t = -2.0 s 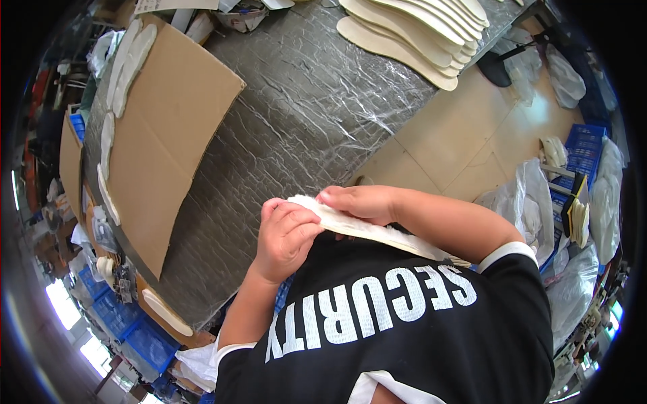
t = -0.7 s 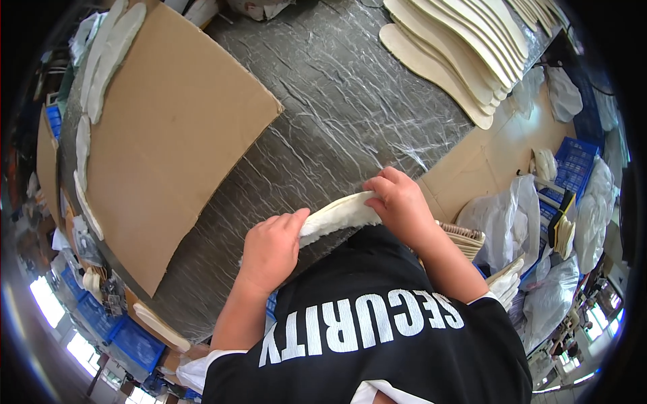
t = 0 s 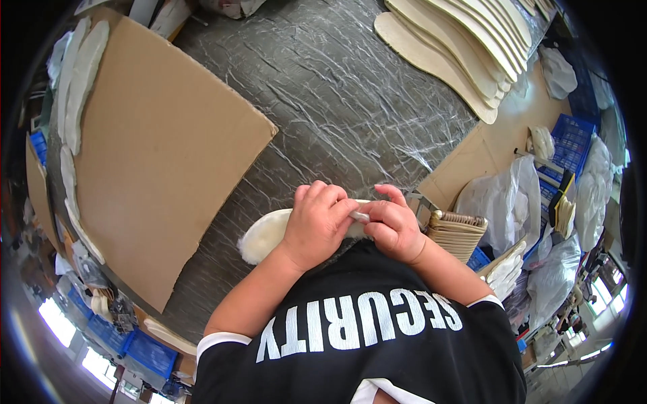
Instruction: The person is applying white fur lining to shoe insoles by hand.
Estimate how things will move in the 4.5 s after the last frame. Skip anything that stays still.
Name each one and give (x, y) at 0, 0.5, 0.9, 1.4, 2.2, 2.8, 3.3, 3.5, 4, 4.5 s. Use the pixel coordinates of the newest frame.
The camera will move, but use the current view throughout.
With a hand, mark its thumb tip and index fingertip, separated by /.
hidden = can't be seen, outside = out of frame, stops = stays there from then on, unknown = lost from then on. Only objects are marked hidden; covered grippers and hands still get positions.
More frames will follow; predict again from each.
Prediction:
fur-lined insole: (308, 226) (308, 221) (312, 217) (315, 217) (314, 213) (316, 207) (319, 209) (324, 214) (327, 216) (327, 220)
left hand: (344, 218)/(351, 206) (332, 221)/(333, 212) (319, 219)/(316, 206) (299, 224)/(303, 206) (287, 218)/(298, 199) (306, 214)/(309, 197) (311, 200)/(310, 189) (316, 204)/(316, 200) (319, 218)/(318, 201) (323, 232)/(319, 212)
right hand: (364, 228)/(366, 228) (359, 221)/(357, 214) (340, 221)/(342, 218) (335, 221)/(333, 210) (334, 211)/(336, 204) (331, 212)/(332, 213) (331, 216)/(331, 218) (333, 224)/(334, 224) (337, 215)/(337, 213) (338, 214)/(339, 209)

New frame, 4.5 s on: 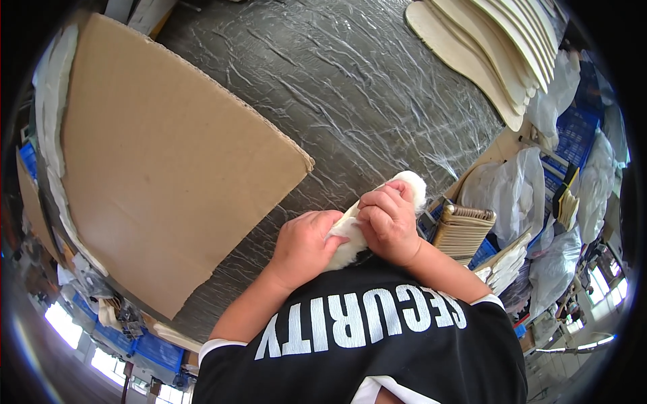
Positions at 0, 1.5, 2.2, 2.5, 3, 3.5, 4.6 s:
fur-lined insole: (349, 227) (358, 222) (366, 224) (367, 221) (372, 220) (376, 228) (379, 236)
left hand: (344, 239)/(340, 218) (354, 232)/(351, 222) (354, 234)/(356, 225) (365, 232)/(363, 223) (368, 224)/(364, 223) (368, 235)/(369, 232) (375, 239)/(373, 231)
right hand: (359, 221)/(363, 217) (370, 216)/(375, 210) (388, 215)/(386, 210) (387, 214)/(384, 213) (384, 224)/(384, 203) (406, 230)/(402, 214) (399, 231)/(401, 217)

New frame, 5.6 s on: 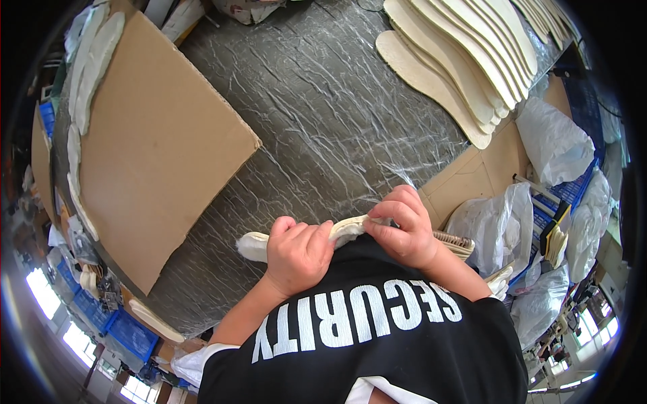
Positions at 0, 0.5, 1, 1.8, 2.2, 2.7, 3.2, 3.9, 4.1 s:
fur-lined insole: (336, 232) (345, 237) (348, 233) (349, 240) (356, 258) (335, 255) (317, 160) (308, 153) (309, 151)
left hand: (331, 238)/(330, 228) (343, 238)/(342, 230) (340, 228)/(339, 225) (349, 240)/(343, 235) (340, 255)/(344, 248) (337, 302)/(342, 305) (341, 218)/(342, 210) (349, 210)/(368, 168) (349, 214)/(370, 174)
right hand: (371, 233)/(369, 225) (366, 239)/(369, 228) (371, 239)/(366, 229) (360, 232)/(369, 227) (357, 258)/(361, 244) (366, 280)/(369, 279) (371, 206)/(367, 199) (370, 184)/(367, 190) (372, 179)/(367, 188)

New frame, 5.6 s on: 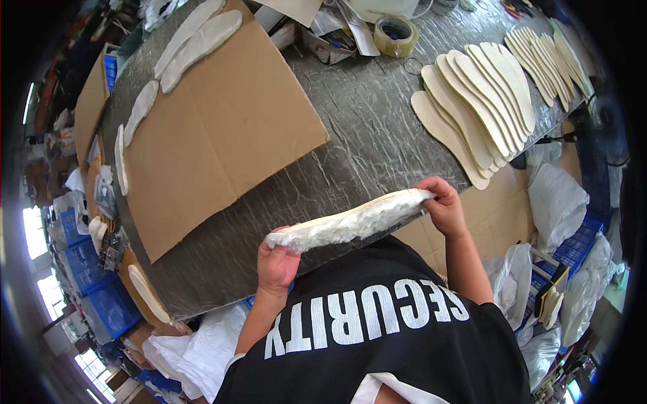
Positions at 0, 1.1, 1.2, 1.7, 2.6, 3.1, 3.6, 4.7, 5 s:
fur-lined insole: (350, 221) (353, 197) (353, 208) (330, 223) (324, 262) (342, 255) (282, 253) (151, 288) (146, 296)
left hand: (282, 247)/(282, 228) (341, 222)/(333, 196) (337, 228)/(333, 204) (317, 251)/(300, 206) (298, 248)/(304, 238) (317, 252)/(324, 240) (293, 269)/(291, 253) (169, 291)/(162, 292) (154, 240)/(149, 236)
right hand: (419, 201)/(414, 189) (411, 191)/(408, 177) (396, 197)/(385, 179) (342, 213)/(331, 186) (338, 246)/(332, 204) (352, 227)/(350, 221) (348, 185)/(342, 184) (355, 197)/(357, 200) (342, 190)/(343, 192)

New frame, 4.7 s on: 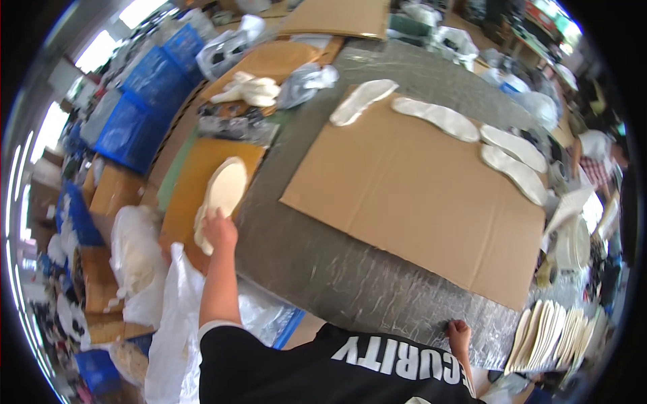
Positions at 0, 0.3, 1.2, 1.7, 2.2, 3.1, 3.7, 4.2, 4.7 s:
white fur lining piece: (362, 101) (362, 101) (358, 163) (328, 284) (404, 287) (449, 315) hidden hidden hidden
left hand: (228, 220)/(218, 212) (301, 184)/(301, 175) (344, 211)/(341, 212) (313, 335)/(312, 334) (339, 312)/(337, 311) (407, 296)/(410, 292) (459, 318)/(463, 312) (498, 327)/(493, 329) (507, 316)/(506, 316)
right hand: (449, 324)/(447, 326) (455, 315)/(452, 316) (418, 324)/(417, 323) (355, 250)/(363, 240) (440, 290)/(442, 283) (490, 340)/(489, 335) (519, 332)/(519, 331) (515, 345)/(514, 344) (503, 336)/(512, 339)

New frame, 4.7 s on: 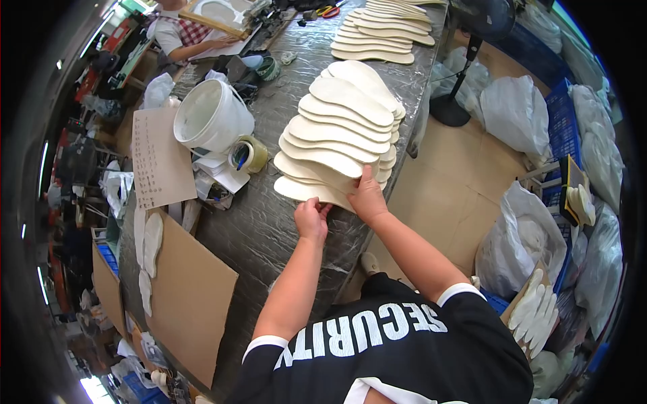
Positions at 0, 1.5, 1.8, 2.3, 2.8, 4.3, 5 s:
cream felt insole: (323, 159) (289, 170) (276, 200) (274, 266) (262, 325) (279, 296) (281, 296)
bunch of three beige insoles: (317, 186) (283, 224) (269, 237) stops
left hand: (312, 197)/(314, 198) (315, 239)/(314, 225) (292, 208)/(301, 207) (286, 316)/(291, 293) (297, 342)/(265, 314) (286, 335)/(270, 313) (286, 334)/(271, 312)
right hand: (345, 195)/(357, 171) (323, 172)/(333, 175) (304, 231)/(304, 222) (293, 243)/(299, 213) (272, 307)/(276, 285) (312, 290)/(298, 277) (310, 289)/(298, 277)

